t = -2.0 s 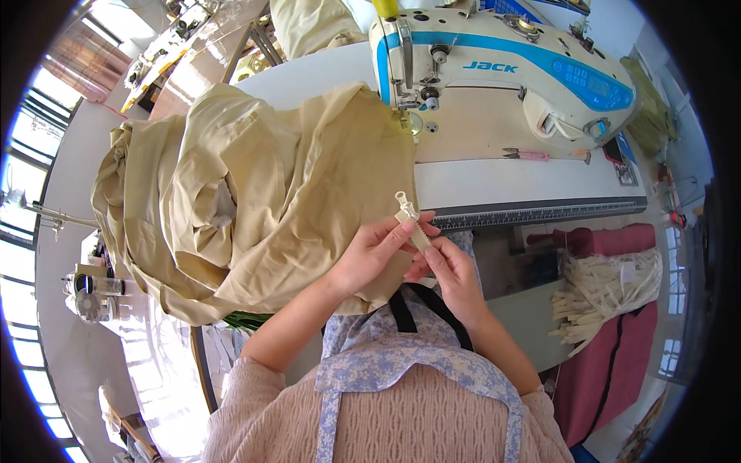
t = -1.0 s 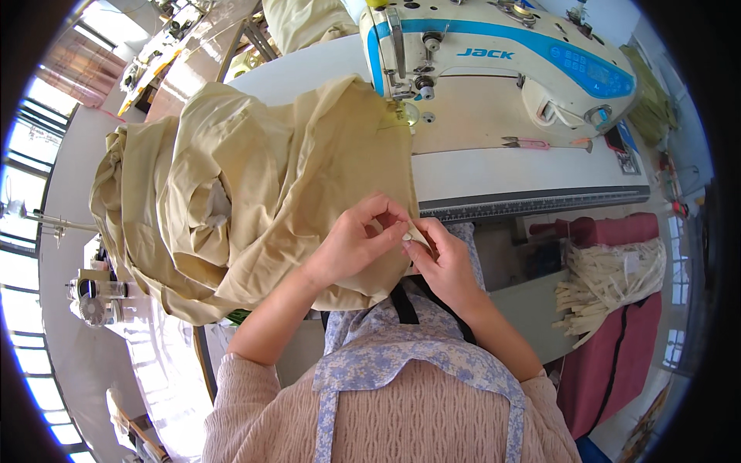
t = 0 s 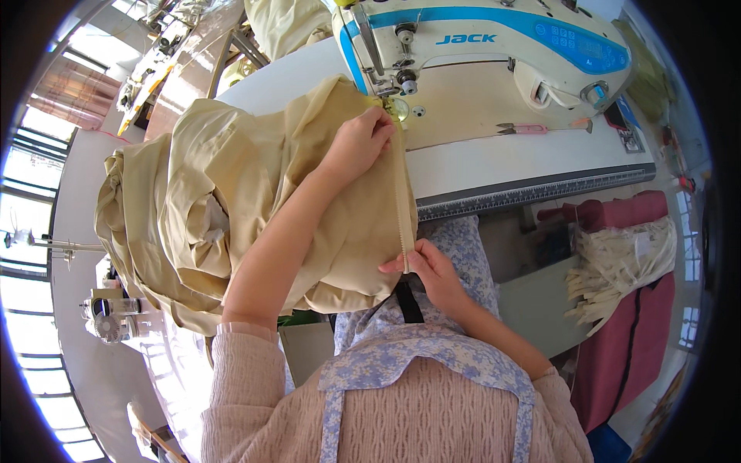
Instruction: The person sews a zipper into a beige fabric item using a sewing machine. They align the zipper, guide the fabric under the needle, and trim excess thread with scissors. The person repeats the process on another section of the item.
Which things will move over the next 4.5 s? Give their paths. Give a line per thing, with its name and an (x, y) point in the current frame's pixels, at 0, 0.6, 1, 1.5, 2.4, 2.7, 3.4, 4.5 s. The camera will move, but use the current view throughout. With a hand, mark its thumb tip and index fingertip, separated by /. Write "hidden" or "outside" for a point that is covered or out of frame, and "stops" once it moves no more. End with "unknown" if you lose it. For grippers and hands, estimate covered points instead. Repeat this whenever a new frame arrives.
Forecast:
cream zipper: (404, 208) (400, 211) (398, 215) (396, 216) (403, 224) stops
left hand: (390, 132)/(385, 133) (388, 137)/(383, 138) (389, 142)/(384, 140) (389, 145)/(382, 141) (398, 182)/(397, 159) (397, 186)/(397, 158) stops
right hand: (403, 258)/(395, 255) (404, 260)/(403, 265) (400, 263)/(404, 271) (399, 264)/(407, 273) (402, 265)/(407, 270) (402, 266)/(405, 273) (402, 267)/(405, 270) (407, 266)/(411, 272)

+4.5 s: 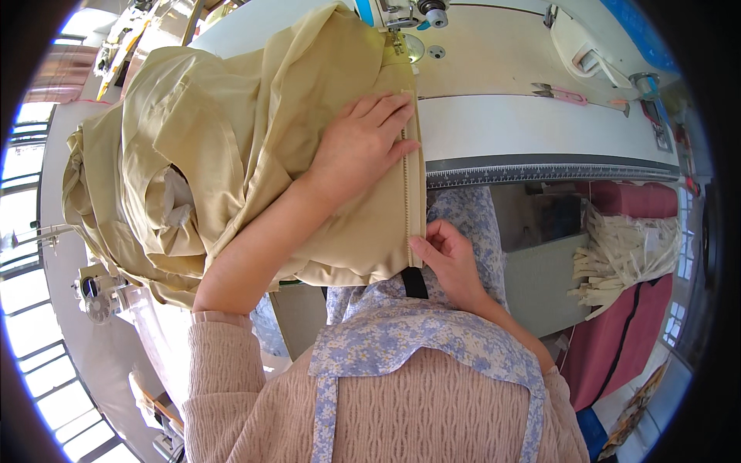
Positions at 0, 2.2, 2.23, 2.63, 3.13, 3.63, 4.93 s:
cream zipper: (413, 191) (424, 146) (425, 146) (422, 144) (423, 147) (423, 147) (367, 145)
beige fabric item with white padding: (241, 156) (238, 125) (239, 123) (238, 124) (232, 120) (233, 124) (233, 140)
left hand: (409, 143)/(411, 107) (414, 133)/(407, 89) (414, 129)/(407, 85) (413, 111)/(400, 69) (413, 113)/(401, 73) (406, 108)/(402, 71) (355, 93)/(375, 76)
right hand: (412, 238)/(416, 243) (405, 21)/(404, 9) (405, 20)/(404, 8) (413, 22)/(413, 14) (424, 26)/(426, 21) (458, 219)/(447, 229) (413, 188)/(410, 185)

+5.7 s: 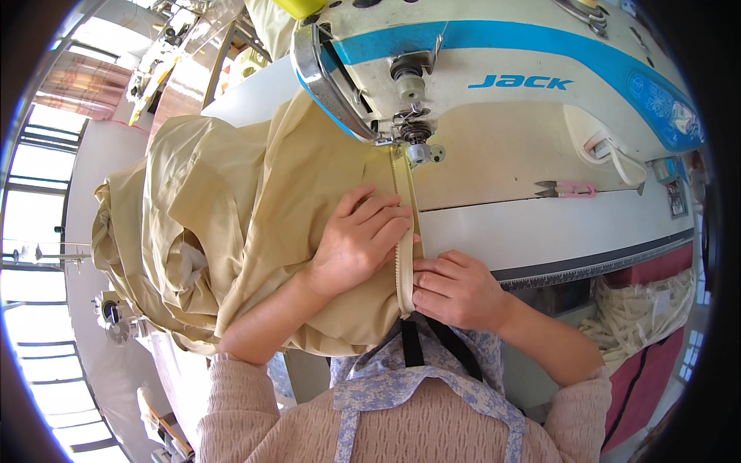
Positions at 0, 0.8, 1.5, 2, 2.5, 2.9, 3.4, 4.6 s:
cream zipper: (405, 257) (406, 241) (407, 253) (405, 251) (407, 252) (413, 246) (408, 226) (434, 206)
beige fabric item with white padding: (249, 226) (242, 214) (246, 215) (247, 216) (246, 212) (242, 208) (240, 201) (269, 203)
left hand: (408, 236)/(402, 225) (399, 208)/(401, 191) (386, 245)/(404, 220) (389, 247)/(401, 226) (389, 247)/(402, 225) (394, 242)/(408, 221) (399, 194)/(404, 181) (391, 138)/(400, 106)
right hand: (418, 298)/(419, 292) (411, 266)/(414, 259) (418, 296)/(408, 284) (414, 289)/(410, 282) (416, 289)/(414, 284) (418, 283)/(416, 279) (419, 232)/(412, 226) (442, 228)/(425, 219)

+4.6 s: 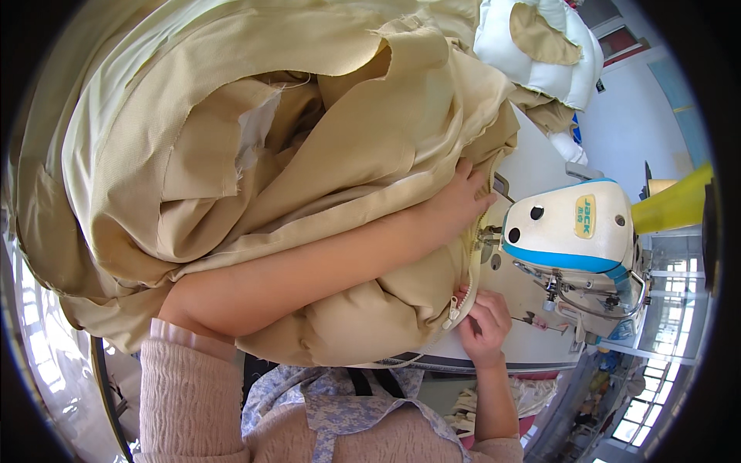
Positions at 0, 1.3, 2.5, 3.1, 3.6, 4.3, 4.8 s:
cream zipper: (469, 295) (446, 345) (438, 329) (403, 346) stops
beige fabric item with white padding: (272, 168) (340, 198) (364, 202) (311, 180) (260, 193) (225, 148) (275, 185)
left hand: (459, 210)/(486, 194) (421, 308)/(451, 292) (425, 301)/(452, 294) (453, 264)/(471, 246) (102, 266)/(40, 240) (72, 289)/(84, 267) outside
right hand: (458, 310)/(458, 302) (398, 376)/(397, 366) (403, 369)/(406, 359) (411, 329)/(413, 306) (286, 365)/(269, 360) (305, 284)/(293, 269) (333, 411)/(339, 404)

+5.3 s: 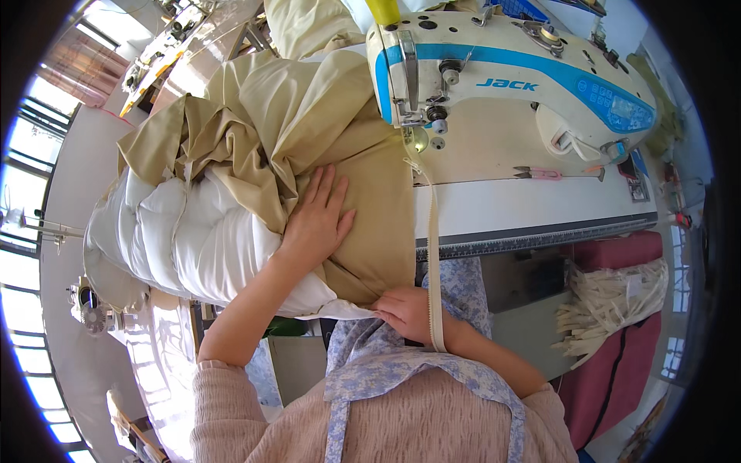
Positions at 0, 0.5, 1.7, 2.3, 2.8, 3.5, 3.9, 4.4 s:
cream zipper: (434, 249) (461, 245) (414, 168) (414, 164) (413, 164) (412, 164) (414, 161) (418, 160)
left hand: (343, 211)/(337, 177) (410, 182)/(412, 167) (397, 166)/(398, 159) (401, 164)/(396, 161) (395, 144)/(388, 142) (394, 144)/(385, 144) (395, 151)/(392, 142) (400, 173)/(395, 173)
right hand: (382, 312)/(376, 308) (470, 259)/(449, 270) (412, 212)/(417, 174) (424, 222)/(421, 181) (422, 225)/(419, 185) (424, 224)/(419, 183) (424, 211)/(419, 180) (420, 212)/(418, 183)

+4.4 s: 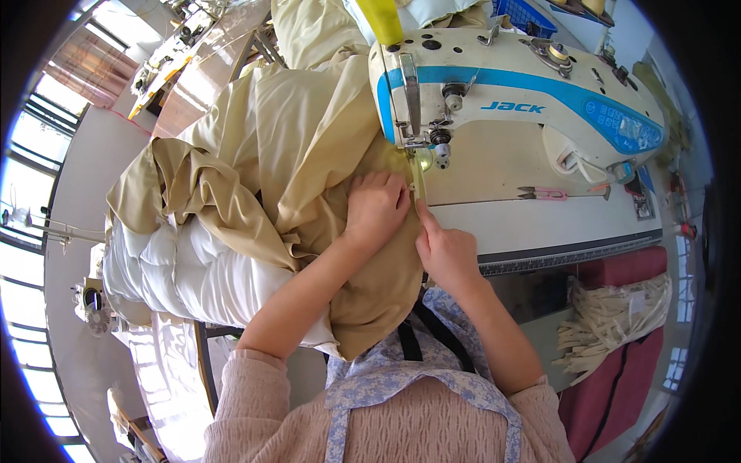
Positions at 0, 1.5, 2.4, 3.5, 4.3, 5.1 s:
cream zipper: (418, 185) (417, 184) (415, 180) (417, 184) (417, 183) (396, 259)
left hand: (402, 193)/(397, 192) (402, 188)/(395, 191) (403, 187)/(397, 185) (400, 155)/(391, 150) (404, 161)/(392, 162) (395, 229)/(417, 203)
right hand: (422, 233)/(421, 203) (427, 223)/(421, 202) (421, 213)/(420, 193) (419, 217)/(418, 196) (420, 218)/(419, 197) (425, 285)/(413, 261)

